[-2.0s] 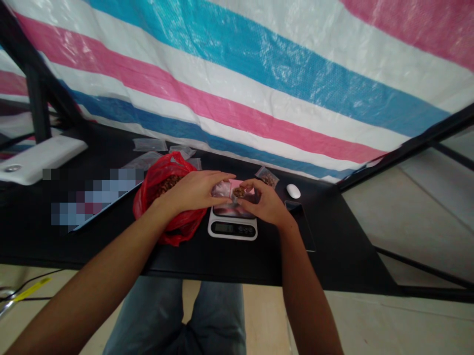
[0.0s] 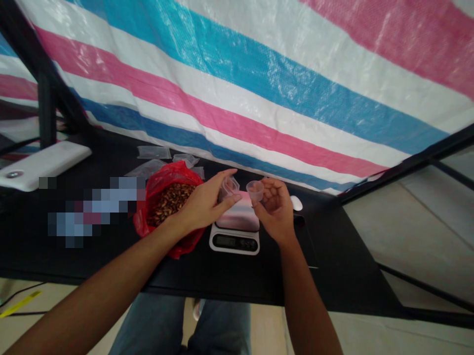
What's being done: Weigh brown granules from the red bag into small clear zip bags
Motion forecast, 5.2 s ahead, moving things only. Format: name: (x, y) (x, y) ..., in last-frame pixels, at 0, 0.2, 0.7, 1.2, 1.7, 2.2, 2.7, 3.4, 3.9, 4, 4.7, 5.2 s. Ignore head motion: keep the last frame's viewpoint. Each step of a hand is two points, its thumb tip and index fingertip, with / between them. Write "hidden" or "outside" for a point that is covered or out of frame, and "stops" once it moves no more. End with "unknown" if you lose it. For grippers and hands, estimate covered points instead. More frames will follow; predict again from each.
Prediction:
small clear plastic cup: (256, 191) (248, 201) (241, 208) stops
small clear zip bag: (229, 188) (220, 181) (242, 164) (243, 173) (230, 172) (224, 180) stops
red plastic bag of brown granules: (170, 207) (170, 207) (170, 207) (170, 207) (170, 207) (170, 207) (180, 211) stops
left hand: (239, 196)/(236, 171) (229, 185)/(227, 166) (251, 170)/(247, 159) (247, 179)/(249, 163) (235, 177)/(242, 164) (177, 182)/(168, 164) (174, 178)/(177, 163) (196, 215)/(206, 207) unknown
right hand: (251, 200)/(258, 183) (247, 208)/(244, 192) (251, 193)/(249, 184) (252, 191)/(250, 185) (249, 194)/(247, 188) (253, 192)/(250, 188) (254, 193)/(250, 190) (251, 194)/(247, 193) (251, 195)/(246, 194) (250, 195)/(246, 194) (251, 196)/(245, 195) (257, 192)/(252, 189)

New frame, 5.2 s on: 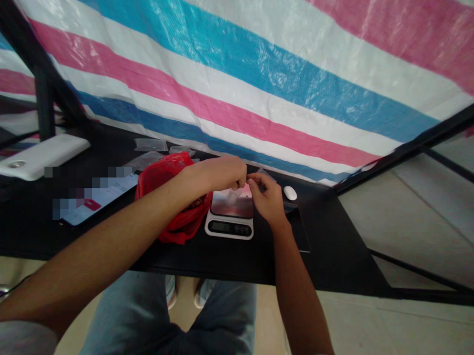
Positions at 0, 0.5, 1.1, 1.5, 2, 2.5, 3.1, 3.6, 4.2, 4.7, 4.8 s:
left hand: (232, 182)/(232, 193) (235, 188)/(239, 194) (234, 193)/(239, 193) (237, 192)/(244, 191) (243, 186)/(246, 191) (223, 195)/(227, 198) (237, 186)/(237, 187) (191, 212)/(188, 216) (191, 199)/(202, 190) (190, 192)/(197, 196) (190, 190)/(196, 194)

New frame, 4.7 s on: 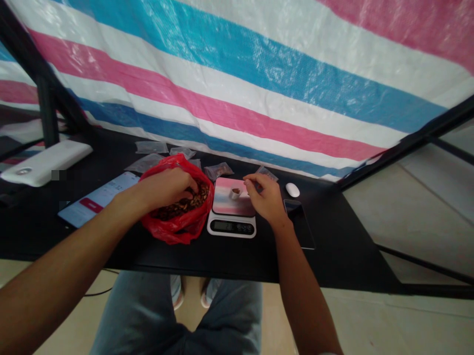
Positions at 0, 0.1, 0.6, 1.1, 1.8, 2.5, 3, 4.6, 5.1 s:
left hand: (191, 192)/(198, 196) (190, 191)/(197, 194) (192, 189)/(200, 194) (194, 188)/(202, 194) (235, 186)/(235, 193) (235, 189)/(239, 195) (238, 191)/(246, 191) (193, 201)/(204, 194) (202, 201)/(206, 204)
right hand: (247, 181)/(242, 181) (247, 181)/(242, 181) (247, 181)/(242, 181) (248, 181)/(242, 181) (250, 181)/(243, 181) (247, 191)/(243, 191) (248, 198)/(243, 196) (245, 184)/(241, 184) (244, 184)/(241, 185)

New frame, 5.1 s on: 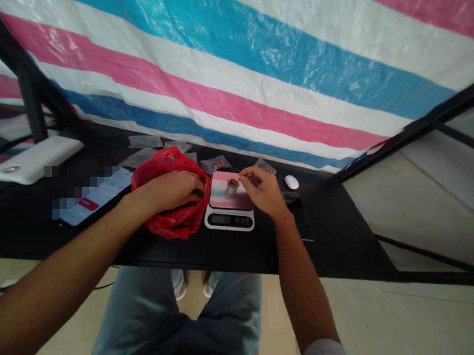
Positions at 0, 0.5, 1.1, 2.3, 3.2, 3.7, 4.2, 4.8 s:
left hand: (199, 196)/(203, 199) (192, 192)/(197, 199) (235, 182)/(237, 190) (186, 196)/(192, 197) (186, 195)/(193, 199) (187, 189)/(196, 194) (190, 189)/(198, 195) (235, 178)/(241, 181)

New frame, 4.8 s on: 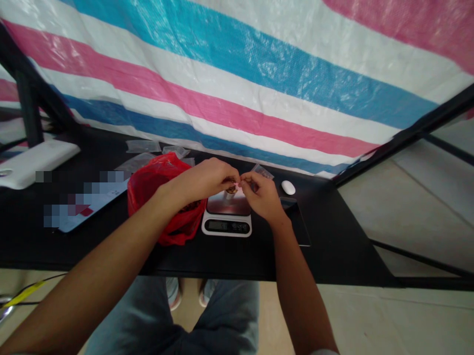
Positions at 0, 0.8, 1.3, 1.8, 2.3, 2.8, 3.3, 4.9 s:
left hand: (233, 184)/(238, 187) (231, 189)/(238, 189) (227, 184)/(237, 190) (227, 183)/(236, 181) (224, 212)/(221, 214) (224, 227)/(226, 231) (228, 192)/(232, 191) (231, 179)/(229, 182)
right hand: (242, 182)/(237, 183) (241, 184)/(236, 183) (258, 189)/(251, 188) (256, 191)/(252, 190) (234, 188)/(232, 185) (241, 181)/(236, 182) stops

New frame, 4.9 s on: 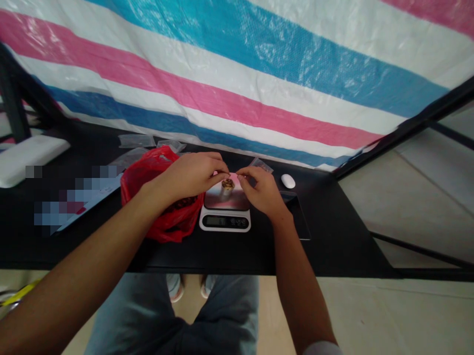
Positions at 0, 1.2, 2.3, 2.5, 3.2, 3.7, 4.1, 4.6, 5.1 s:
small clear plastic cup: (227, 186) (227, 186) (227, 186) (227, 186) (228, 187) (229, 182) (232, 175) stops
small clear zip bag: hidden hidden (204, 170) (203, 172) (201, 162) (211, 171) (216, 170) (216, 176) (218, 180)
right hand: (240, 177)/(235, 177) (240, 178)/(234, 177) (241, 179)/(234, 178) (243, 182)/(234, 178) (229, 195)/(230, 183) (230, 188)/(230, 177) (232, 183)/(231, 171) (233, 183)/(228, 170) (231, 183)/(232, 174)

